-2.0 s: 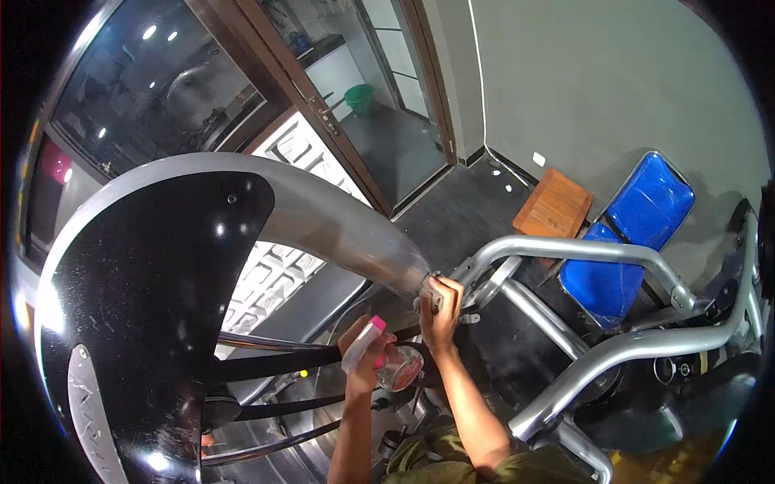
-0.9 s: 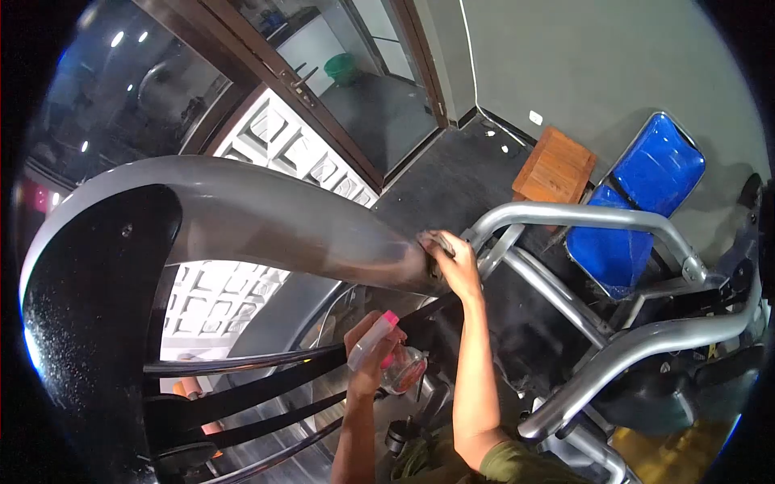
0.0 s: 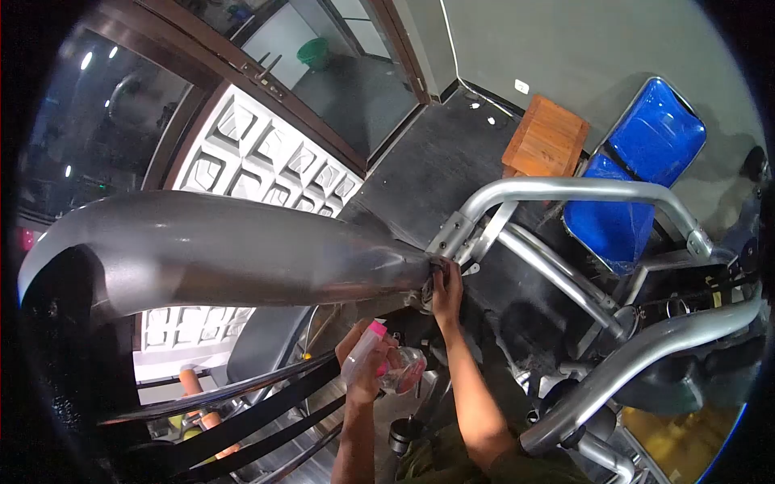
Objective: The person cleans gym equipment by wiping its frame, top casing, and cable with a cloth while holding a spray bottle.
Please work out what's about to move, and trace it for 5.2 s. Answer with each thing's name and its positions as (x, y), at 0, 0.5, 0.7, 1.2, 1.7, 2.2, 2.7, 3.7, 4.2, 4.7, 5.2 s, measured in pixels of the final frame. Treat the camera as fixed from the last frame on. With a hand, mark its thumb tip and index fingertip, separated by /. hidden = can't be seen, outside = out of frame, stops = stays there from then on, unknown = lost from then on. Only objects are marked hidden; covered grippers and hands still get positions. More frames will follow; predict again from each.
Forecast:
clear spray bottle with pink nozzle: (386, 361) (397, 348) (396, 346) (396, 344) (402, 351) (404, 360) (366, 436) outside outside outside outside
grey cleaning cloth: (432, 284) (432, 251) (426, 251) (430, 281) (435, 286) (424, 302) (369, 356) (278, 448) (287, 433) (241, 472) (227, 472)
left hand: (378, 345)/(386, 338) (393, 331)/(396, 328) (395, 328)/(400, 328) (396, 329)/(401, 331) (401, 329)/(405, 333) (404, 340)/(408, 338) (363, 419)/(368, 410) outside outside outside outside
right hand: (437, 270)/(438, 261) (420, 241)/(417, 235) (416, 241)/(417, 236) (435, 267)/(435, 256) (440, 268)/(442, 260) (424, 287)/(430, 273) (358, 356)/(345, 327) (242, 456)/(244, 430) (253, 438)/(238, 411) (202, 454)/(175, 431) (198, 463)/(179, 444)

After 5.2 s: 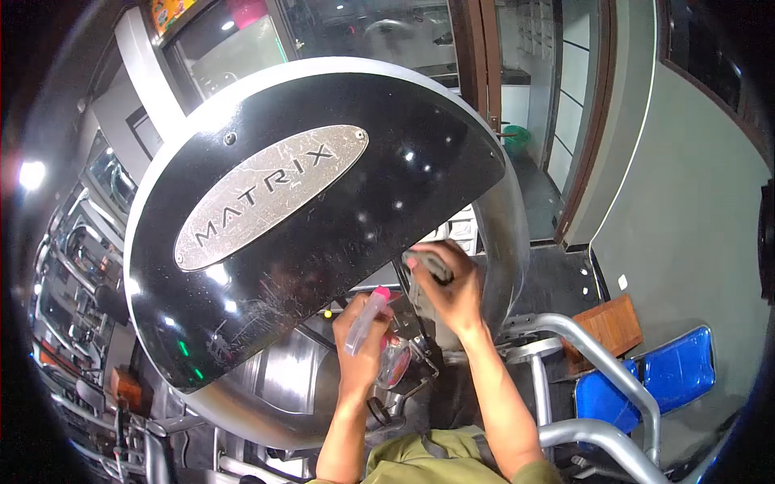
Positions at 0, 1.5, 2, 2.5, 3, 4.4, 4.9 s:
clear spray bottle with pink nozzle: (380, 336) (402, 340) (419, 337) (434, 334) (434, 330) (459, 355) (470, 356)
grey cleaning cloth: (429, 281) (447, 331) (457, 339) (446, 355) (459, 342) (484, 358) (488, 361)
left hand: (384, 315)/(386, 312) (407, 315)/(403, 319) (439, 316)/(429, 313) (448, 321)/(443, 314) (448, 321)/(445, 316) (472, 344)/(458, 328) (476, 348)/(473, 339)
right hand: (412, 262)/(418, 245) (443, 316)/(447, 308) (455, 328)/(456, 320) (443, 350)/(445, 344) (461, 328)/(463, 324) (486, 351)/(488, 348) (491, 355)/(493, 353)

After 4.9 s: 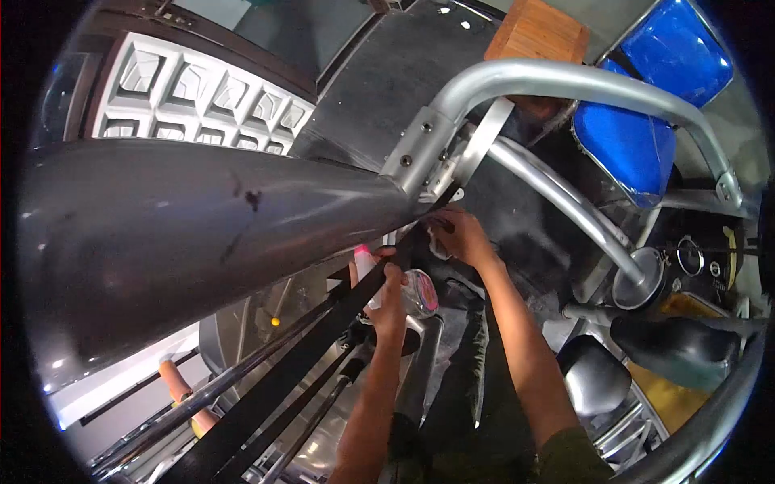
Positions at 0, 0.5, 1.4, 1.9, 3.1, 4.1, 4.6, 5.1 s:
clear spray bottle with pink nozzle: (400, 286) (405, 285) (407, 288) (401, 289) (312, 445) outside outside outside
grey cleaning cloth: (437, 238) (449, 210) (450, 232) (432, 245) (356, 323) outside hidden hidden
left hand: (393, 264)/(375, 252) (400, 267)/(390, 258) (401, 264)/(386, 258) (401, 264)/(376, 249) (280, 408)/(282, 405) (205, 481)/(210, 480) (186, 475)/(184, 451) outside/(181, 472)
right hand: (433, 226)/(431, 217) (449, 200)/(448, 195) (463, 205)/(454, 206) (446, 218)/(432, 219) (381, 281)/(345, 281) outside unknown

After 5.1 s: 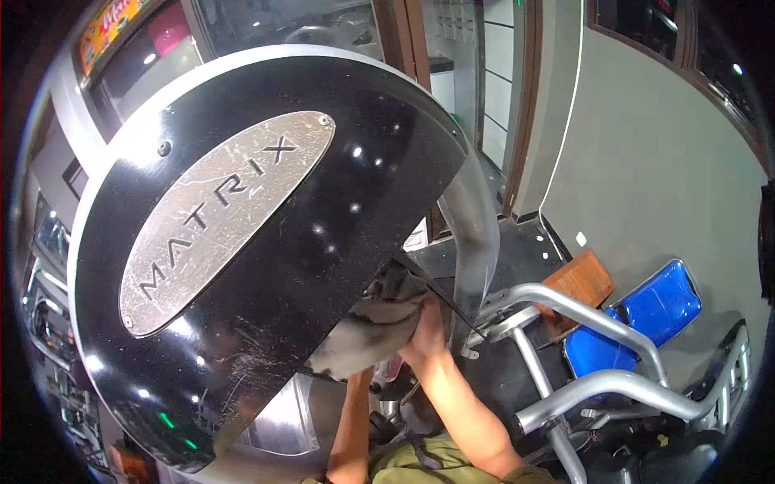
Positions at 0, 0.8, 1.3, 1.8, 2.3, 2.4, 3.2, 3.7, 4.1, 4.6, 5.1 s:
clear spray bottle with pink nozzle: (386, 368) (367, 326) (365, 340) (355, 360) (355, 361) (353, 362) (364, 356) (359, 356) (357, 355) (362, 353) (363, 353)
grey cleaning cloth: (369, 327) (413, 332) (406, 324) (360, 270) (356, 265) (357, 263) (391, 309) (373, 297) (375, 308) (373, 293) (393, 312)
left hand: (371, 316)/(370, 311) (369, 296)/(369, 310) (363, 308)/(364, 315) (352, 333)/(356, 339) (353, 329)/(356, 334) (351, 329)/(355, 334) (363, 322)/(366, 329) (357, 330)/(362, 332) (353, 326)/(358, 330) (359, 326)/(363, 331) (358, 327)/(364, 332)
right hand: (417, 280)/(389, 277) (414, 319)/(416, 301) (405, 319)/(415, 297) (351, 272)/(362, 246) (339, 249)/(359, 222) (340, 252)/(361, 225) (379, 274)/(374, 275) (362, 300)/(377, 272) (369, 291)/(381, 268) (367, 280)/(376, 264) (388, 289)/(390, 282)

